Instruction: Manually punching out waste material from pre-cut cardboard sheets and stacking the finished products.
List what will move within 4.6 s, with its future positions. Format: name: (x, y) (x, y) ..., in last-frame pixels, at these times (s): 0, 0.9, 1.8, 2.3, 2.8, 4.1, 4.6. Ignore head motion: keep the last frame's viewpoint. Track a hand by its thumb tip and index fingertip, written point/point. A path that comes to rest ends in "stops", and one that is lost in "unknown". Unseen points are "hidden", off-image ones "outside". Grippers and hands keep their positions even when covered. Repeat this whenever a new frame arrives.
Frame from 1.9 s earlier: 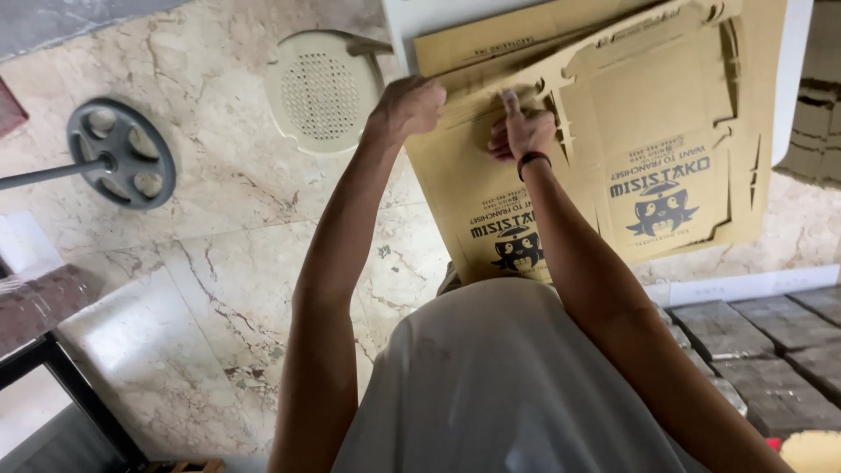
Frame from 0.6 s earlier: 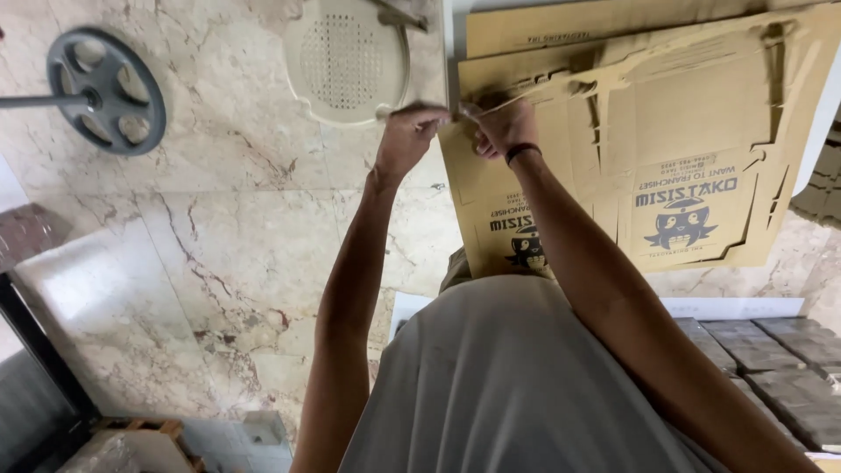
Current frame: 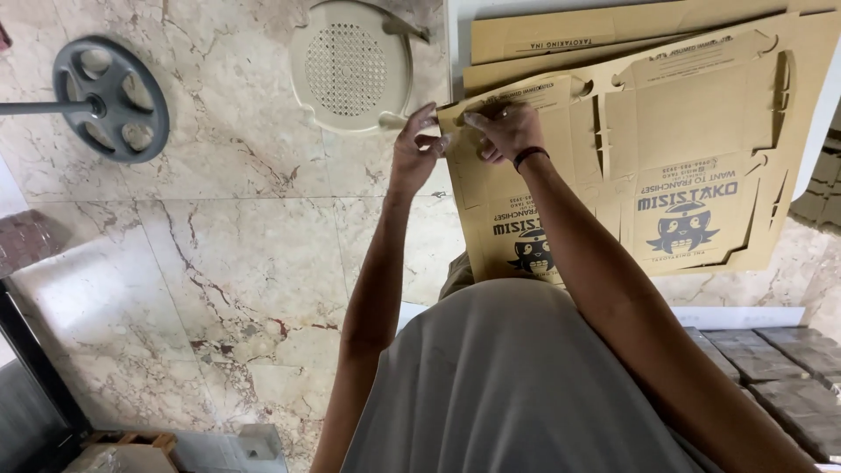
cardboard sheet waste trim: (611, 164) (607, 166) (614, 181) (613, 182) (605, 196) (620, 179) (611, 173)
printed cardboard box blank: (528, 184) (531, 191) (530, 172) (531, 167) (516, 170) (513, 163) (506, 171)
printed cardboard box blank: (690, 151) (692, 157) (696, 164) (697, 173) (683, 181) (698, 161) (700, 151)
left hand: (447, 138)/(434, 103) (456, 162)/(458, 154) (479, 221)/(473, 224) (488, 234)/(493, 229) (504, 272)/(503, 263) (547, 206)/(595, 156) (583, 185)/(568, 121)
right hand: (461, 118)/(475, 137) (470, 139)/(479, 155) (483, 221)/(505, 232) (498, 212)/(506, 209) (529, 217)/(530, 217) (624, 241)/(672, 254) (619, 203)/(612, 222)

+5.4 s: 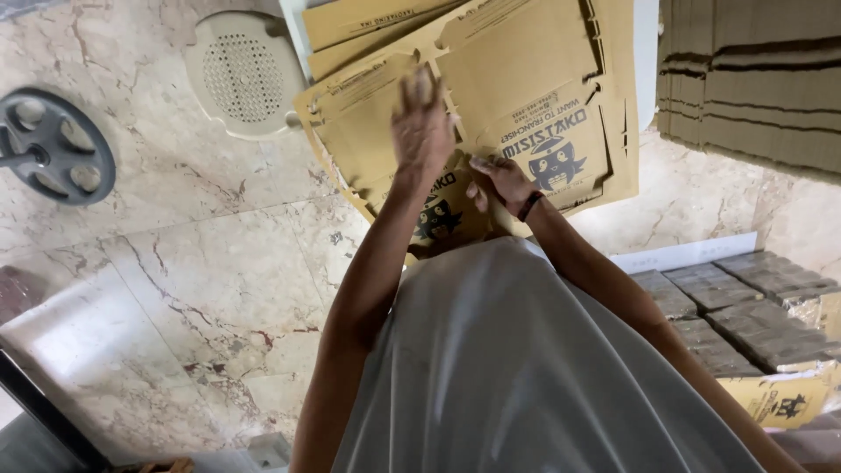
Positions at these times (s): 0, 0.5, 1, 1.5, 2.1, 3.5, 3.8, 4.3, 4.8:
cardboard sheet waste trim: (467, 131) (476, 147) (479, 133) (477, 140) (426, 153) (582, 422) outside outside outside
left hand: (450, 117)/(439, 71) (467, 117)/(500, 69) (469, 73)/(496, 63) (493, 72)/(511, 53) (390, 237)/(387, 195) (585, 403)/(597, 404) outside outside outside
right hand: (472, 158)/(462, 174) (469, 160)/(467, 171) (470, 146)/(462, 155) (467, 158)/(472, 176) (402, 101)/(437, 133) outside outside outside unknown

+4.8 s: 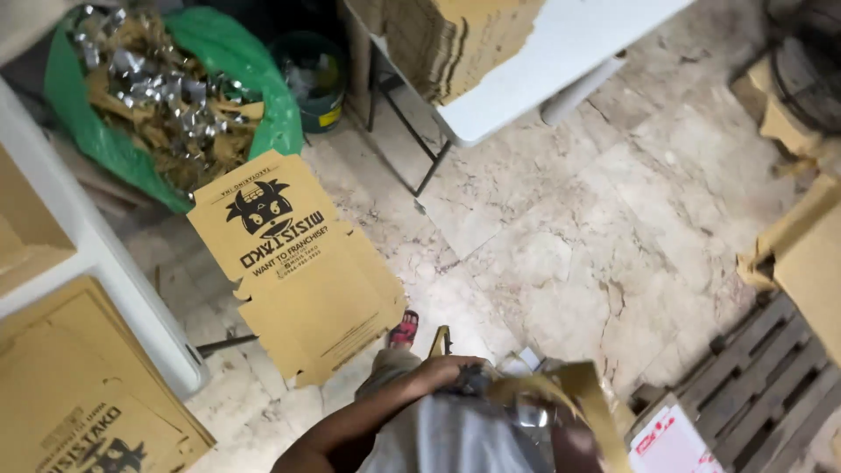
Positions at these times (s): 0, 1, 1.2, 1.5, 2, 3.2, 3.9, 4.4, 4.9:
cardboard sheet waste trim: (532, 392) (434, 201) (406, 161) (328, 106) (210, 92) hidden hidden hidden hidden
green plastic bag of scraps: (171, 105) (171, 105) (171, 105) (171, 105) (171, 105) (154, 70) (178, 93) (188, 92) (178, 94)
left hand: (468, 349)/(492, 361) (414, 206)/(409, 198) (397, 112)/(383, 134) (327, 87)/(317, 105) (215, 100)/(215, 109) (231, 55)/(226, 55) (178, 70)/(173, 85) (241, 114)/(244, 115) (134, 202)/(126, 215)

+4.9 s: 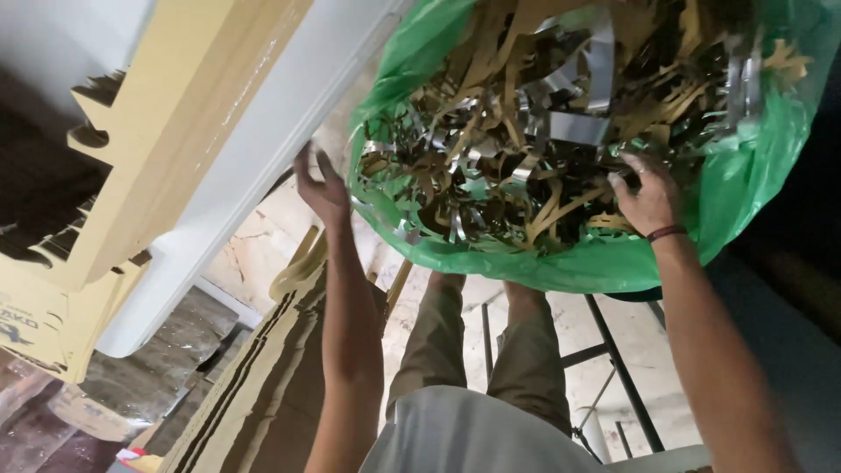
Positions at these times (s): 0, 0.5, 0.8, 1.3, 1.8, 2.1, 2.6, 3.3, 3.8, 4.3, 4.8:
green plastic bag of scraps: (578, 145) (576, 141) (576, 147) (567, 163) (568, 162) (572, 159) (569, 161) (560, 153) (548, 95) stops
left hand: (341, 166)/(322, 149) (438, 179)/(432, 175) (408, 167)/(385, 148) (352, 195)/(323, 190) (351, 222)/(359, 232) (356, 249)/(344, 251) (312, 252)/(325, 271) (328, 201)/(345, 215) (327, 252)/(253, 211) outside/(459, 441) outside
right hand: (609, 177)/(620, 152) (418, 172)/(423, 134) (453, 184)/(451, 150) (570, 176)/(585, 157) (612, 82)/(688, 38) (495, 134)/(493, 85) (615, 48)/(639, 12) (545, 110)/(539, 58) (569, 259)/(602, 216) (535, 339)/(534, 306) (496, 402)/(508, 414)

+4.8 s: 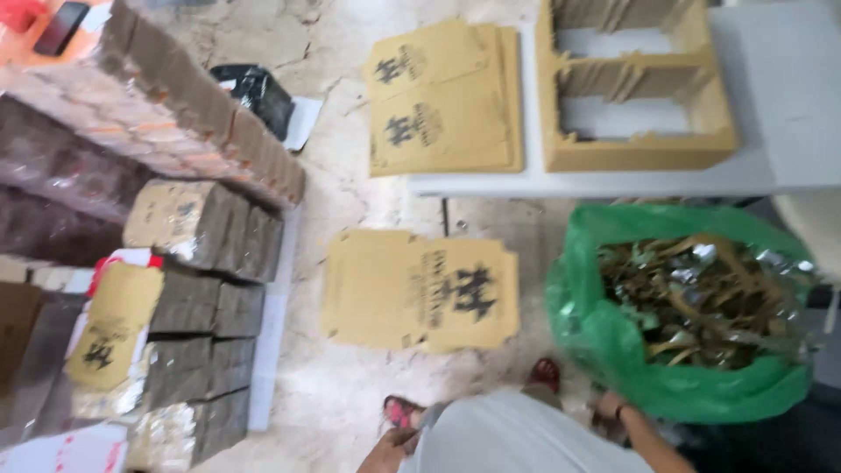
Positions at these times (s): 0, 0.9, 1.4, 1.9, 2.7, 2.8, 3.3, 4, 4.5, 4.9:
printed cardboard box blank: (423, 59) (423, 59) (423, 59) (423, 59) (432, 49) (434, 37) (449, 84) (446, 104) (482, 90) (442, 61)
printed cardboard box blank: (434, 125) (434, 125) (434, 125) (434, 125) (444, 121) (445, 120) (445, 129) (446, 100) (481, 85) (440, 47)
left hand: (420, 434)/(418, 438) (228, 385)/(232, 388) (229, 214)/(231, 212) (299, 113)/(305, 105) (447, 24)/(455, 7) (449, 7)/outside (468, 48)/(473, 45) (444, 58)/(454, 49) (431, 21)/(456, 12) outside
right hand: (591, 411)/(594, 427) (398, 369)/(403, 378) (335, 267)/(343, 274) (380, 155)/(393, 155) (418, 120)/(439, 141) (419, 118)/(439, 141) (424, 126)/(435, 133) (439, 119)/(442, 140) (450, 106)/(453, 111) (416, 75)/(439, 106)

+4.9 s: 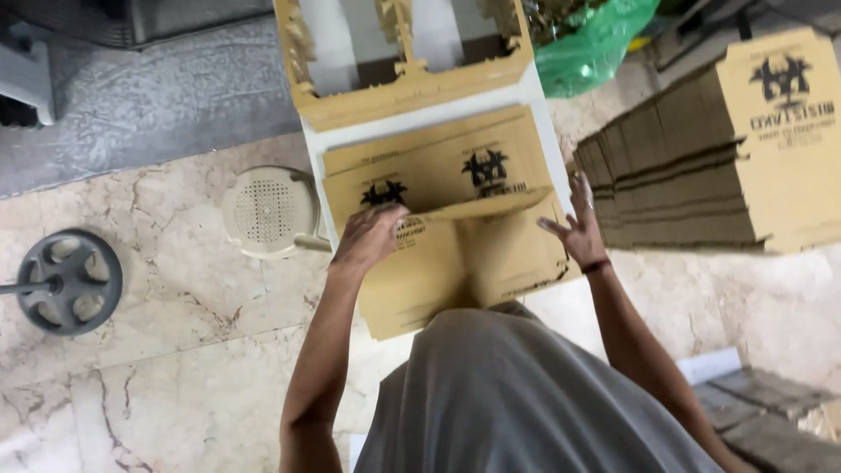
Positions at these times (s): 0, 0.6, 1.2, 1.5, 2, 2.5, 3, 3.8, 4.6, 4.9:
printed cardboard box blank: (473, 208) (437, 224) (679, 146) (828, 129) (778, 143) (759, 164) stops
printed cardboard box blank: (473, 208) (438, 225) (707, 144) outside (815, 134) hidden hidden hidden hidden hidden
pre-cut cardboard sheet with two logos: (447, 236) (447, 236) (447, 236) (447, 236) (447, 236) (447, 236) (441, 211) (436, 227) (437, 217) (432, 220)
left hand: (399, 223)/(398, 227) (345, 231)/(336, 203) (653, 34)/outside outside (755, 84)/(779, 27) (670, 83)/(710, 8) (366, 303)/(344, 306) (368, 319)/(369, 315) (363, 317)/(355, 312) (362, 317)/(356, 310)
right hand: (538, 219)/(584, 174) (517, 224)/(516, 216) (769, 249)/(750, 256) outside outside outside (574, 251)/(584, 248) (557, 261)/(564, 251) (557, 248)/(564, 252) (545, 254)/(556, 252)

